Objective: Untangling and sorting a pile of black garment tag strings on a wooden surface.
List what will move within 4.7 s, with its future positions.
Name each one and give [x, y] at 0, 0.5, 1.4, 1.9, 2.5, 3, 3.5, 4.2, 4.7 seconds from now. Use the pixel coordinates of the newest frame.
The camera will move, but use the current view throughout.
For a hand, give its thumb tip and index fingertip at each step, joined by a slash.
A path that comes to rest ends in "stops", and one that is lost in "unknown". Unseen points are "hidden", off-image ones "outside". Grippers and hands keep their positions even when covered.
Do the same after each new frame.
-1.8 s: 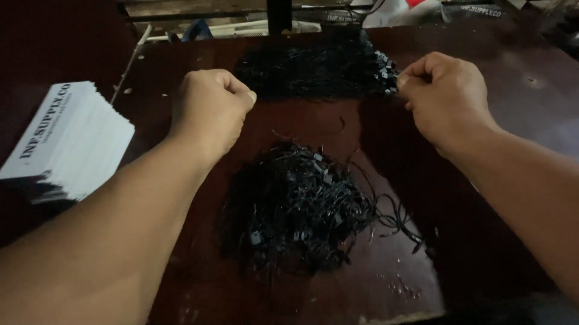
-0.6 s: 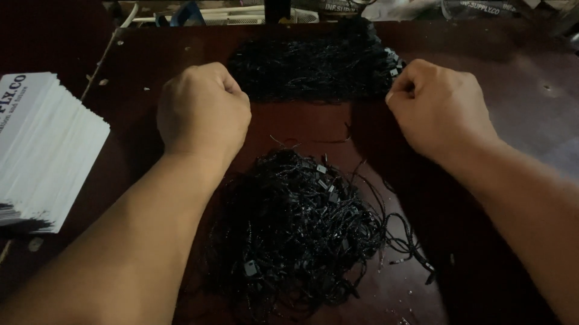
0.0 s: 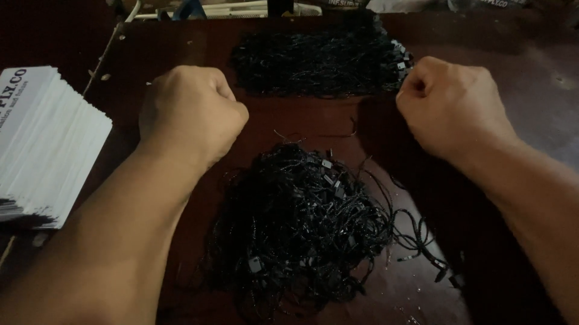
tangled pile of black tag strings: [299, 226] [299, 226] [299, 226] [299, 226] [298, 227] [296, 214] [301, 219] [299, 215] [303, 224]
black tag string: hidden hidden hidden hidden [327, 134] [329, 133] [330, 134] [343, 128] [350, 125]
left hand: [217, 114]/[235, 117] [232, 93]/[240, 96] [279, 99]/[268, 111] [283, 144]/[277, 149] [304, 134]/[288, 154] [289, 131]/[290, 140] [303, 141]/[316, 140] [293, 139]/[304, 138] [313, 114]/[296, 157]
right hand: [410, 90]/[410, 100] [404, 82]/[406, 91] [387, 99]/[378, 94] [372, 144]/[370, 132] [367, 151]/[350, 130] [370, 149]/[358, 144] [352, 150]/[349, 154] [371, 133]/[362, 137] [379, 123]/[375, 123]

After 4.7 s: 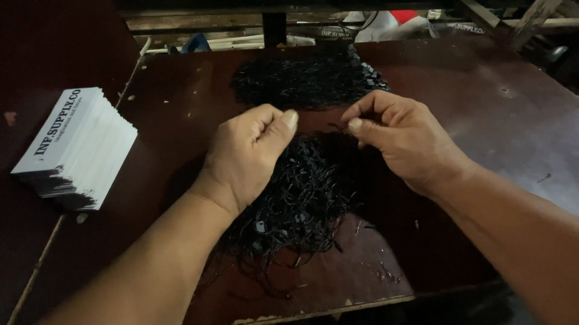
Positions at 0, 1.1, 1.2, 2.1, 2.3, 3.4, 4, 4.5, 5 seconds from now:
tangled pile of black tag strings: [288, 199] [283, 190] [284, 190] [280, 184] [280, 184] [280, 184] [280, 184] [280, 184] [278, 192]
black tag string: [324, 125] [378, 109] [379, 108] [340, 92] [322, 106] [312, 109] [311, 107] hidden hidden
left hand: [293, 115]/[283, 150] [271, 150]/[299, 127] [257, 148]/[287, 134] [272, 92]/[282, 102] [255, 96]/[255, 110] [244, 114]/[241, 121] [248, 103]/[241, 110] [262, 87]/[246, 120] [305, 156]/[297, 134]
right hand: [349, 124]/[346, 124] [469, 91]/[457, 80] [462, 90]/[460, 80] [412, 96]/[408, 88] [396, 112]/[393, 109] [381, 110]/[379, 113] [377, 104]/[381, 101] [359, 98]/[357, 93] [323, 143]/[309, 127]

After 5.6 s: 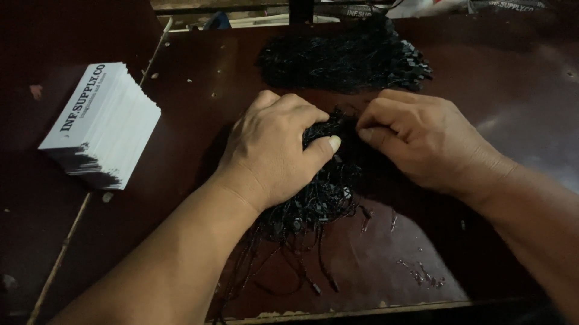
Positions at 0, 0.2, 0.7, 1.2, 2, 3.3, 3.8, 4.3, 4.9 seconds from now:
black tag string: [348, 129] [350, 122] [369, 100] [399, 89] [401, 89] [402, 84] [424, 91] [417, 78] [399, 84]
left hand: [337, 140]/[325, 119] [335, 139]/[325, 119] [318, 132]/[321, 122] [310, 125]/[318, 123] [406, 127]/[420, 95] [293, 108]/[319, 90] [405, 119]/[404, 139] [288, 127]/[312, 130] [370, 115]/[376, 45]
right hand: [364, 130]/[366, 132] [368, 126]/[367, 128] [429, 84]/[416, 81] [485, 67]/[485, 61] [426, 86]/[411, 88] [500, 68]/[494, 56] [473, 53]/[486, 39] [519, 57]/[531, 40] [423, 93]/[415, 79]

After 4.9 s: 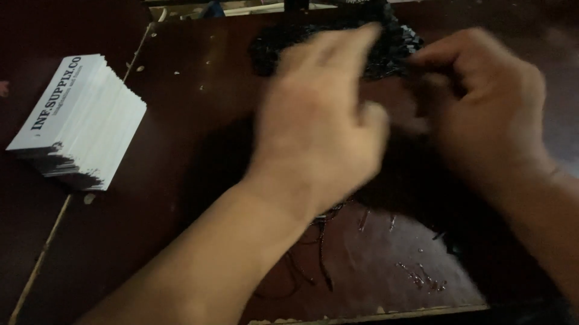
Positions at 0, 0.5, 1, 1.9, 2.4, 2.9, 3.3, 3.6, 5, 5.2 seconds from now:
black tag string: [398, 72] [393, 66] [373, 78] [384, 76] [406, 60] [338, 73] [336, 76] [332, 76] [330, 78] [324, 77]
left hand: [365, 106]/[371, 27] [323, 74]/[328, 96] [286, 87]/[294, 104] [371, 115]/[385, 57] [374, 56]/[361, 78] [268, 65]/[262, 84] [263, 71]/[258, 86] [259, 77]/[255, 88] [261, 81]/[260, 92] [262, 76]/[255, 88]
right hand: [423, 81]/[415, 66] [466, 51]/[475, 43] [459, 53]/[465, 48] [396, 73]/[400, 63] [452, 53]/[456, 45] [420, 62]/[413, 63] [422, 68]/[418, 71] [416, 73]/[411, 80] [398, 90]/[382, 80] [395, 90]/[381, 78]

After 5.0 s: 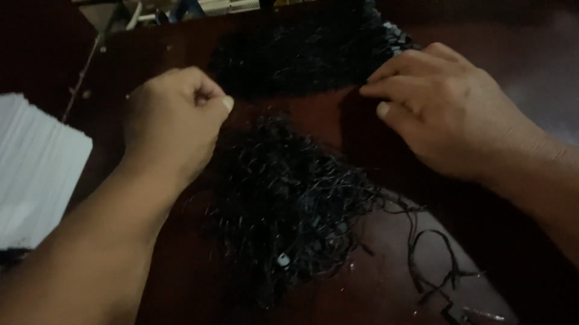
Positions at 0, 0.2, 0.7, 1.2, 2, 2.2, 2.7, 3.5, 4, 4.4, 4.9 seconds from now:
tangled pile of black tag strings: [289, 206] [289, 206] [289, 206] [289, 206] [289, 206] [289, 206] [287, 200] [286, 194] stops
left hand: [224, 99]/[224, 113] [227, 91]/[219, 107] [219, 89]/[217, 106] [214, 91]/[211, 105] [229, 138]/[228, 144] [255, 153]/[237, 149] [243, 138]/[225, 160] [269, 160]/[245, 176] [268, 160]/[244, 177] [267, 159]/[240, 175] [264, 153]/[240, 175]
right hand: [384, 104]/[365, 90] [379, 105]/[364, 88] [392, 97]/[380, 89] [399, 88]/[390, 80] [370, 136]/[368, 122] [366, 165]/[361, 143] [367, 144]/[366, 137] [342, 180]/[344, 170] [357, 162]/[350, 155] [360, 153]/[359, 155] [376, 129]/[364, 118]

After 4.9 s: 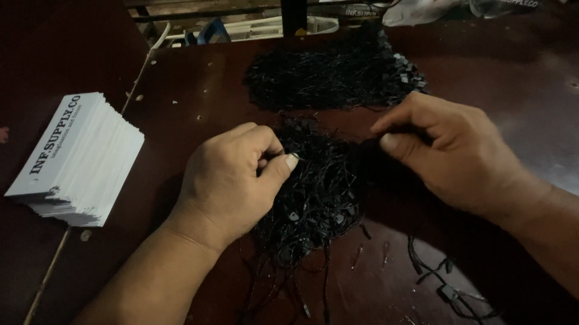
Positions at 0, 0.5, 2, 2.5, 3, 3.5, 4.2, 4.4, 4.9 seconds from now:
tangled pile of black tag strings: [308, 191] [313, 186] [320, 186] [316, 185] [316, 185] [314, 192] [286, 175] stops
black tag string: hidden hidden [368, 171] [376, 160] [380, 139] [375, 131] [400, 149] [418, 134] [400, 129]
left hand: [292, 156]/[273, 173] [332, 182]/[305, 149] [316, 177]/[310, 160] [355, 160]/[339, 101] [367, 152]/[379, 163] [302, 155]/[311, 136] [393, 181]/[375, 202] [360, 164]/[358, 181] [382, 155]/[379, 175]
right hand: [386, 141]/[376, 132] [358, 207]/[353, 197] [399, 172]/[385, 180] [392, 159]/[389, 166] [402, 138]/[392, 130] [444, 116]/[439, 129] [418, 112]/[419, 95] [474, 108]/[473, 98] [431, 115]/[431, 108]

